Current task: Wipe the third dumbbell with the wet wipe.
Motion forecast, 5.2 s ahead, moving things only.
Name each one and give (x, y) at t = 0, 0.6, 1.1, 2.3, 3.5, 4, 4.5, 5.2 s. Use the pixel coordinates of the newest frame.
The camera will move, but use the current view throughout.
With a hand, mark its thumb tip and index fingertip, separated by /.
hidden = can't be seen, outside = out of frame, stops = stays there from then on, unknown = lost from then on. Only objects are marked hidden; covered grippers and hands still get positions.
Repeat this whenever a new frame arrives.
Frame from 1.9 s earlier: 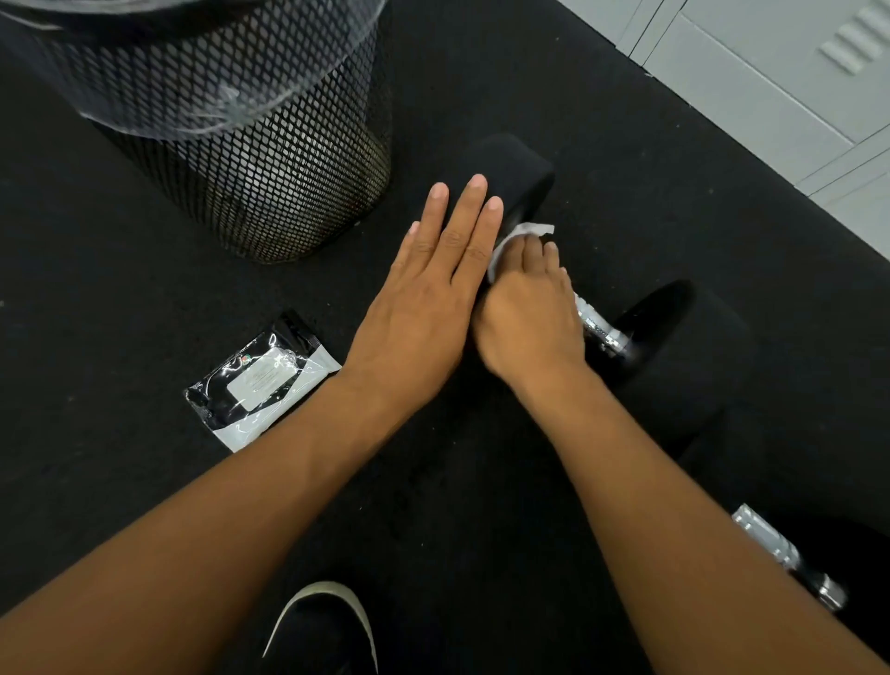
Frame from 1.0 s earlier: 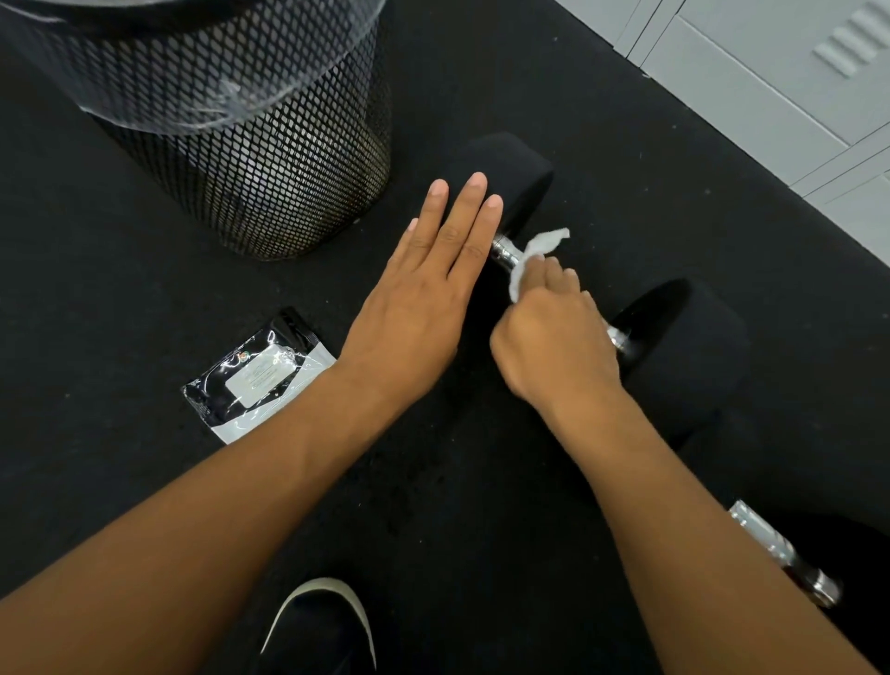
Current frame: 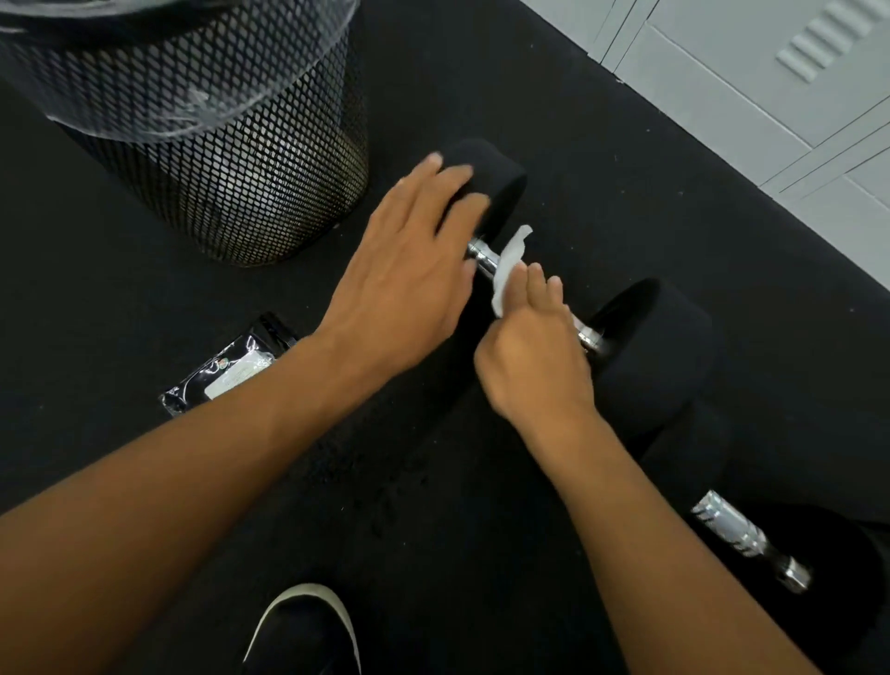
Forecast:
white wet wipe: (509, 266) (488, 320) (482, 366) (575, 317) (578, 315) (570, 309) (555, 302) (536, 293)
left hand: (465, 261)/(477, 188) (459, 252)/(514, 202) (491, 374)/(488, 349) (545, 358)/(575, 302) (551, 372)/(583, 316) (555, 356)/(581, 313) (576, 337)/(578, 324) (516, 317)/(531, 262)
right hand: (507, 330)/(528, 270) (494, 364)/(499, 330) (502, 374)/(497, 334) (645, 327)/(681, 286) stops

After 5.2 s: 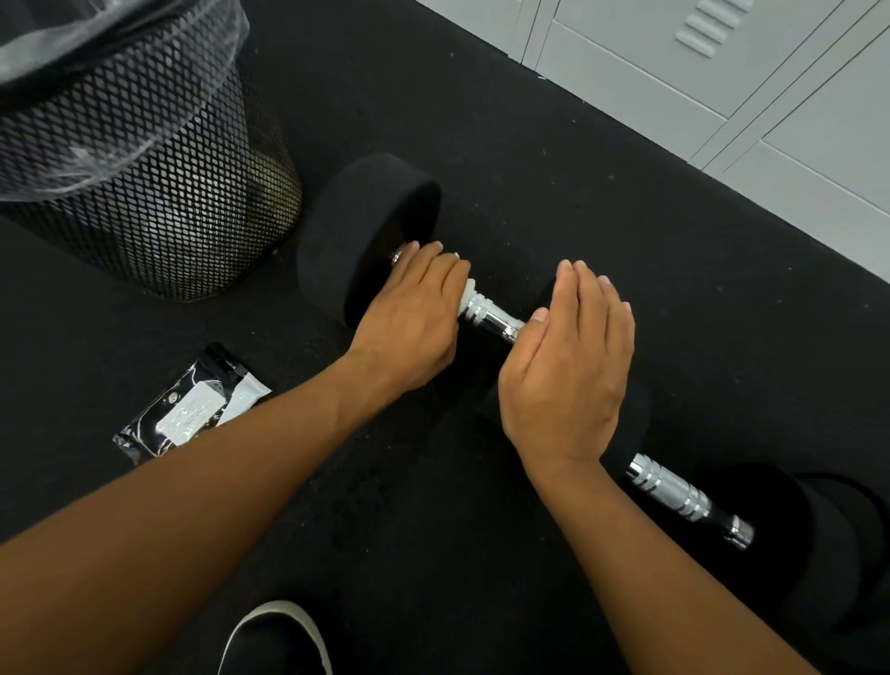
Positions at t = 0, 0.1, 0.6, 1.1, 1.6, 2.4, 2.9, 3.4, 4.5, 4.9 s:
white wet wipe: (463, 292) (447, 274) hidden hidden hidden (399, 328) (422, 303) (405, 283) (452, 330) (450, 326)
left hand: (447, 318)/(455, 264) (438, 322)/(442, 256) (466, 312)/(482, 283) (475, 310)/(491, 286) (458, 304)/(464, 277) (394, 334)/(397, 322) (432, 311)/(442, 282) (413, 249)/(459, 285) (397, 278)/(417, 230) (365, 288)/(370, 205)
right hand: (552, 313)/(582, 269) (550, 315)/(580, 270) (551, 314)/(579, 269) (554, 311)/(582, 267) (552, 312)/(582, 268) (550, 312)/(580, 269) (552, 314)/(582, 271) (416, 320)/(407, 288) (443, 333)/(442, 316) unknown

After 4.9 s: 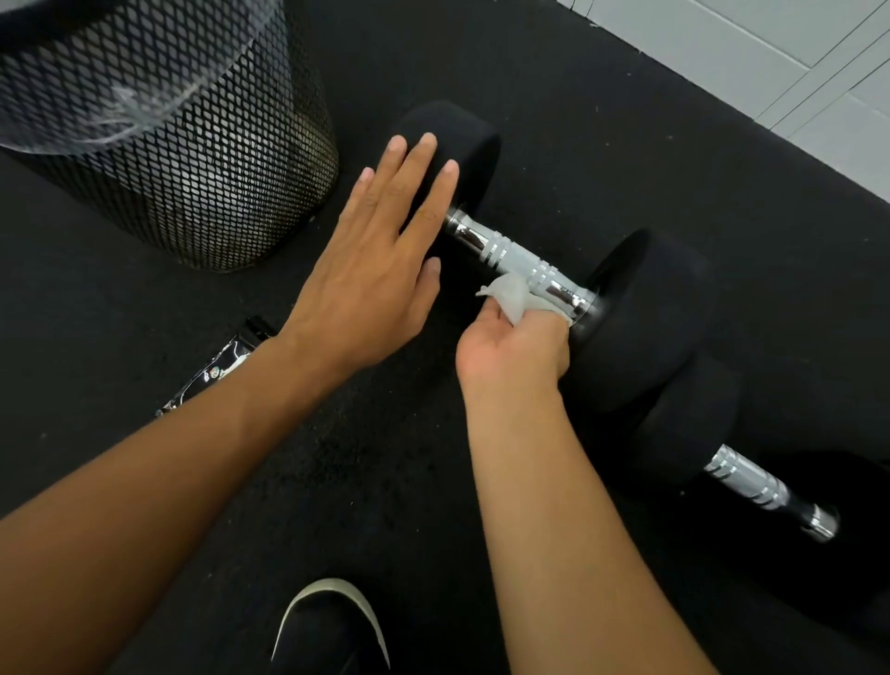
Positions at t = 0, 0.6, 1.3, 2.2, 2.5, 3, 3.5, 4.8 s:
white wet wipe: (508, 299) (505, 292) (455, 264) (461, 247) hidden hidden hidden (470, 313)
left hand: (423, 256)/(434, 160) (406, 247)/(429, 160) (400, 253)/(425, 163) (402, 260)/(427, 168) (401, 262)/(423, 175) (402, 260)/(424, 173) (406, 255)/(426, 166) (477, 302)/(477, 310)

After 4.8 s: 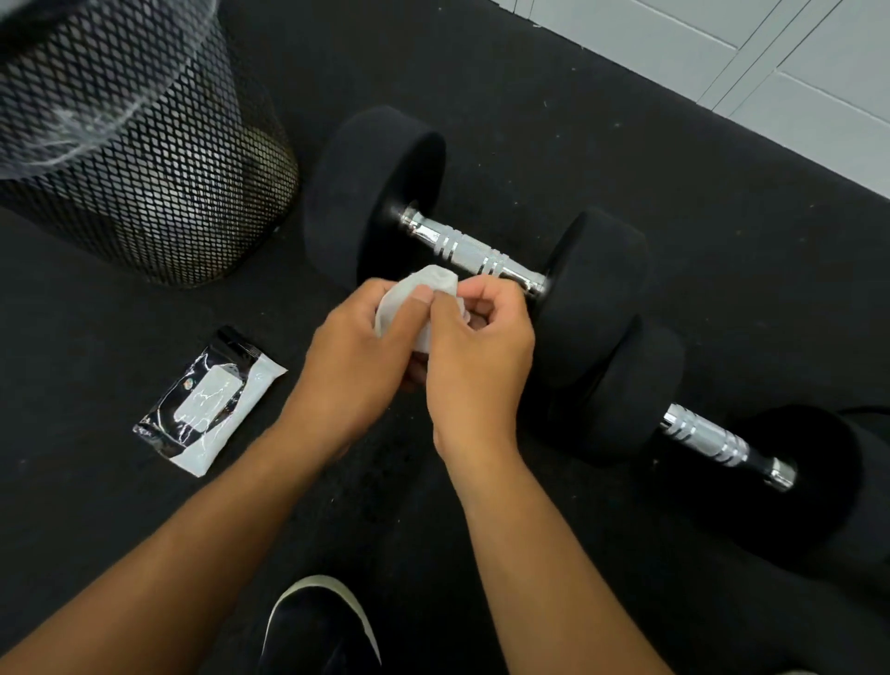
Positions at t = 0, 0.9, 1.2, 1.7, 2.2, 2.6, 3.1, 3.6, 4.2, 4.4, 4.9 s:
white wet wipe: (420, 299) (478, 238) (508, 246) (516, 248) (433, 209) (505, 253) (453, 215) (440, 211) (437, 205) (428, 202) (440, 275)
left hand: (424, 288)/(428, 297) (455, 260)/(473, 230) (520, 298)/(541, 271) (543, 305)/(559, 281) (446, 265)/(455, 209) (503, 331)/(535, 263) (473, 271)/(488, 209) (454, 268)/(473, 212) (439, 257)/(458, 191) (444, 249)/(452, 215) (443, 277)/(445, 270)
right hand: (442, 296)/(450, 283) (562, 286)/(550, 261) (560, 286)/(552, 259) stops

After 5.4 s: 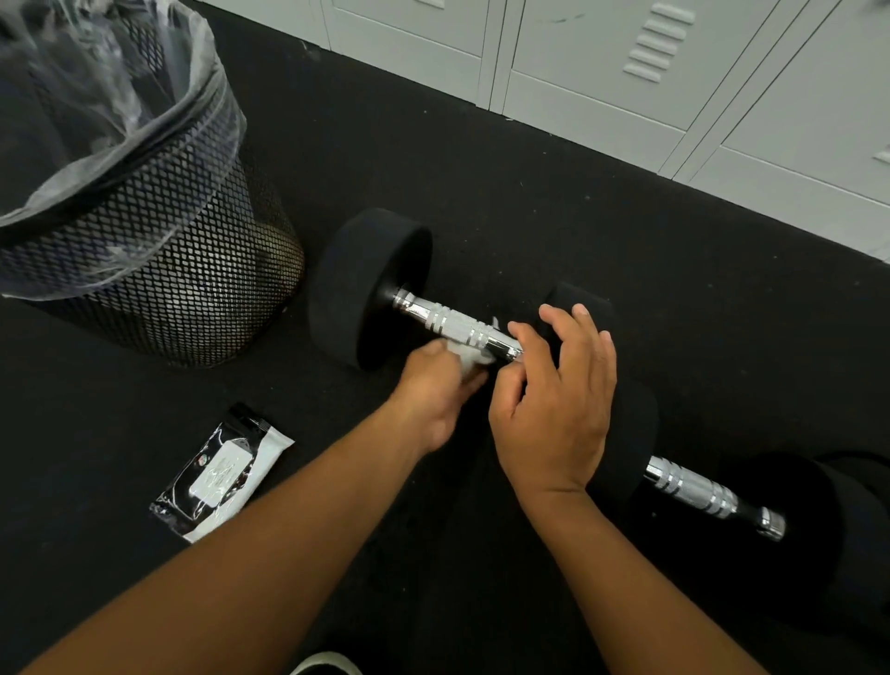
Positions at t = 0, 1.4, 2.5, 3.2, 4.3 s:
white wet wipe: (470, 352) (403, 303) hidden (420, 379) (96, 235)
left hand: (484, 357)/(491, 342) (355, 318)/(356, 262) (372, 338)/(362, 274) (405, 383)/(396, 364) (106, 236)/(106, 217)
right hand: (534, 358)/(530, 326) (402, 308)/(398, 301) (477, 349)/(476, 344) (427, 363)/(443, 362) (113, 249)/(95, 226)

